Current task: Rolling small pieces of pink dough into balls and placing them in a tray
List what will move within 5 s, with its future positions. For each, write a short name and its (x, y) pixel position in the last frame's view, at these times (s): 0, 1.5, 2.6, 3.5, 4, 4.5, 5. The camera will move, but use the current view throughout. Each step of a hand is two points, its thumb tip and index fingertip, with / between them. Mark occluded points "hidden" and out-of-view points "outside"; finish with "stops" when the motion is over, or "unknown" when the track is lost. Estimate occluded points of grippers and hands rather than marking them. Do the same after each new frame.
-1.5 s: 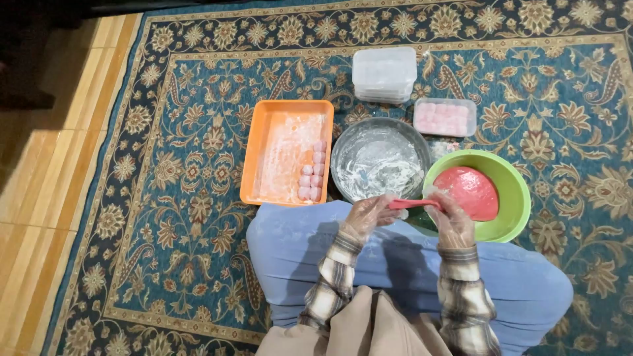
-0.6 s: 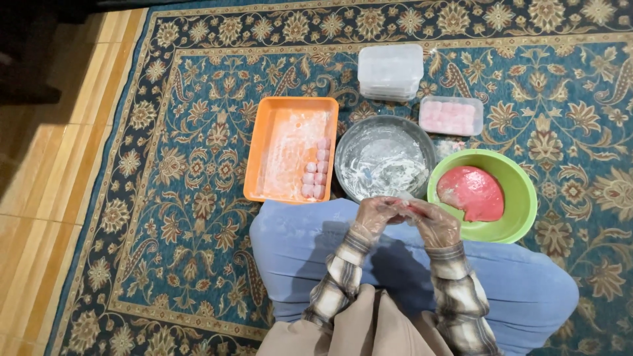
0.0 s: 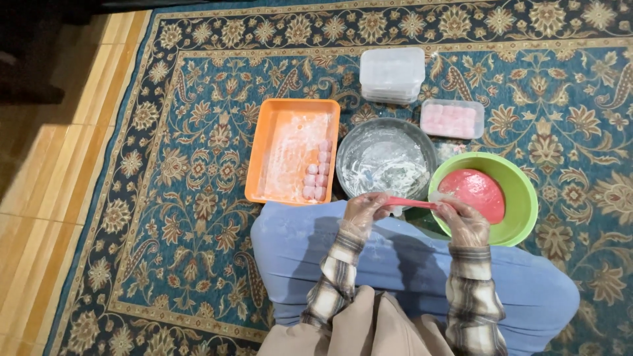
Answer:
left hand: (387, 195)/(385, 196) (384, 197)/(386, 199) (401, 204)/(401, 203) (390, 193)/(399, 195) (399, 197)/(398, 196) (395, 196)/(391, 197) (390, 187)/(396, 189)
right hand: (437, 204)/(445, 197) (435, 204)/(441, 197) (399, 215)/(402, 203) (400, 225)/(422, 189) (391, 217)/(411, 176) (419, 204)/(423, 196) (427, 202)/(435, 185)

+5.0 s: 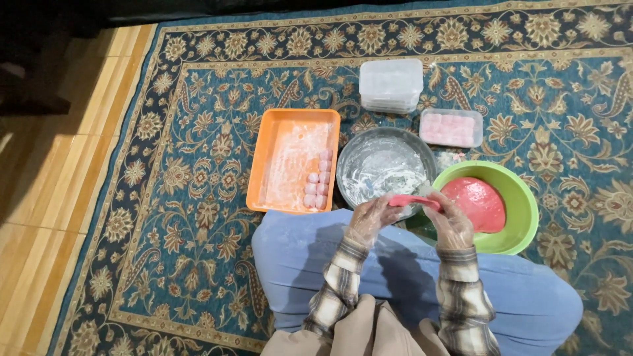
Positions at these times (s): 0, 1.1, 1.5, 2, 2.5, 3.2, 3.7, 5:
small piece of pink dough: (410, 200) (402, 207) (408, 207) (416, 196) (401, 206) (402, 201) (395, 197) (403, 202)
left hand: (389, 195)/(395, 196) (399, 204)/(396, 202) (390, 200)/(388, 200) (397, 199)/(398, 195) (392, 199)/(393, 199) (381, 196)/(379, 196) (403, 201)/(393, 193) (383, 197)/(382, 198)
right hand: (426, 209)/(434, 193) (408, 212)/(408, 203) (428, 209)/(433, 201) (423, 212)/(440, 188) (401, 216)/(428, 186) (425, 205)/(434, 197) (396, 218)/(412, 189) (428, 203)/(438, 196)

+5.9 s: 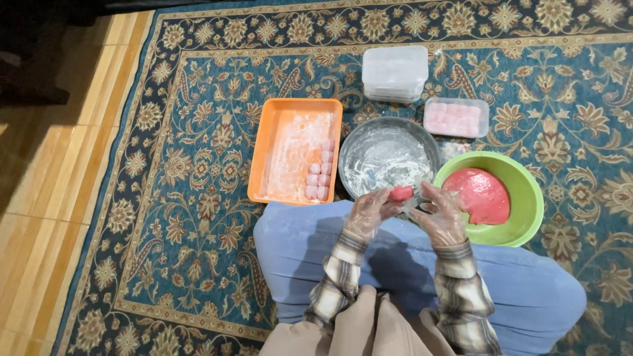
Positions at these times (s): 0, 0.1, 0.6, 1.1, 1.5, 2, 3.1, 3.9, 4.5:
small piece of pink dough: (402, 194) (406, 197) (405, 199) (412, 192) (395, 186) (400, 197) (413, 186) (401, 201) (408, 196)
left hand: (390, 187)/(395, 191) (401, 190)/(403, 192) (399, 193)/(395, 195) (395, 191)/(394, 191) (408, 191)/(398, 181) (410, 199)/(406, 191) (402, 188)/(405, 184) (402, 201)/(399, 194) (386, 192)/(388, 191)
right hand: (410, 211)/(429, 180) (400, 211)/(420, 178) (418, 204)/(420, 194) (423, 198)/(431, 187) (408, 214)/(419, 180) (398, 199)/(396, 183) (431, 199)/(436, 174) (396, 210)/(401, 189) (435, 200)/(441, 188)

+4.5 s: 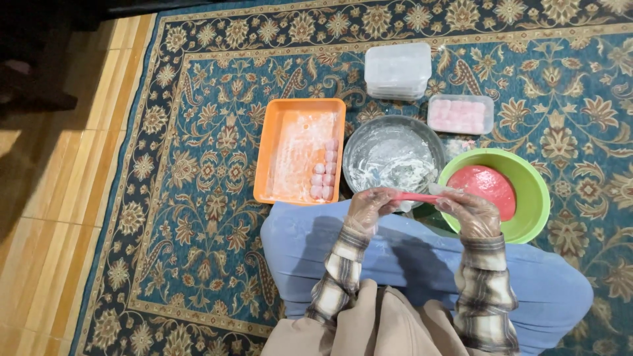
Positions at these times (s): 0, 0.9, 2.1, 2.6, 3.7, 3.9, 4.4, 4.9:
small piece of pink dough: (414, 197) (403, 190) (416, 186) (406, 191) (419, 191) (408, 189) (409, 199) (410, 198)
left hand: (392, 193)/(394, 192) (395, 182)/(402, 182) (398, 193)/(399, 184) (400, 189)/(401, 188) (403, 190)/(406, 189) (411, 199)/(405, 188) (405, 192)/(404, 193) (400, 192)/(397, 192)
right hand: (441, 202)/(447, 190) (423, 209)/(438, 180) (424, 208)/(433, 179) (416, 203)/(437, 171) (420, 202)/(434, 180) (390, 219)/(421, 179) (399, 211)/(408, 181) (422, 203)/(427, 194)

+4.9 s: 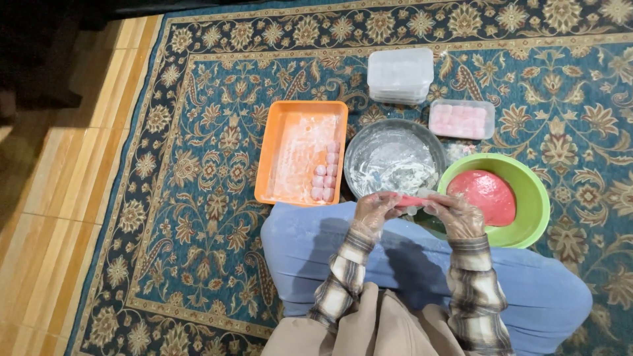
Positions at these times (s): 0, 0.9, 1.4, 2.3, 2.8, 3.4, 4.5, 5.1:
small piece of pink dough: (410, 201) (406, 191) (403, 203) (412, 194) (403, 195) (408, 200) (407, 188) (415, 197)
right hand: (422, 205)/(427, 196) (410, 231)/(417, 186) (402, 211)/(405, 195) (429, 188)/(428, 183) (426, 214)/(420, 184) (414, 203)/(418, 194) (423, 208)/(433, 177) (427, 202)/(430, 194)

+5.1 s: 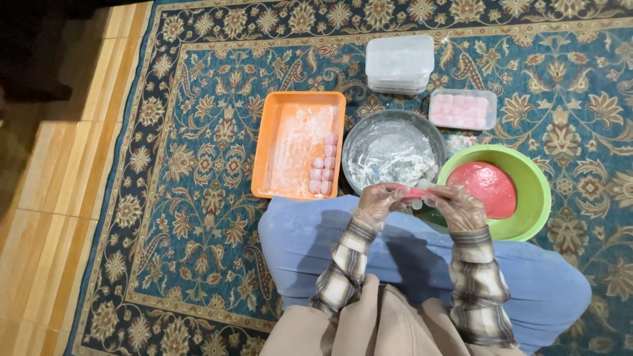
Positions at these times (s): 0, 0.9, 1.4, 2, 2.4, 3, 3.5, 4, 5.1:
small piece of pink dough: (414, 193) (407, 184) (408, 188) (410, 192) (408, 196) (405, 202) (418, 187) hidden hidden
left hand: (406, 188)/(405, 188) (403, 183)/(404, 181) (399, 206)/(404, 182) (384, 185)/(413, 178) (382, 188)/(414, 183) (370, 184)/(409, 175) (375, 188)/(415, 184) (374, 186)/(409, 177) (368, 181)/(405, 171)
right hand: (428, 198)/(430, 189) (436, 199)/(431, 172) (390, 207)/(398, 182) (415, 188)/(421, 167) (381, 202)/(392, 175) (402, 208)/(412, 180) (398, 188)/(419, 150) (379, 225)/(391, 193) (375, 237)/(384, 201)

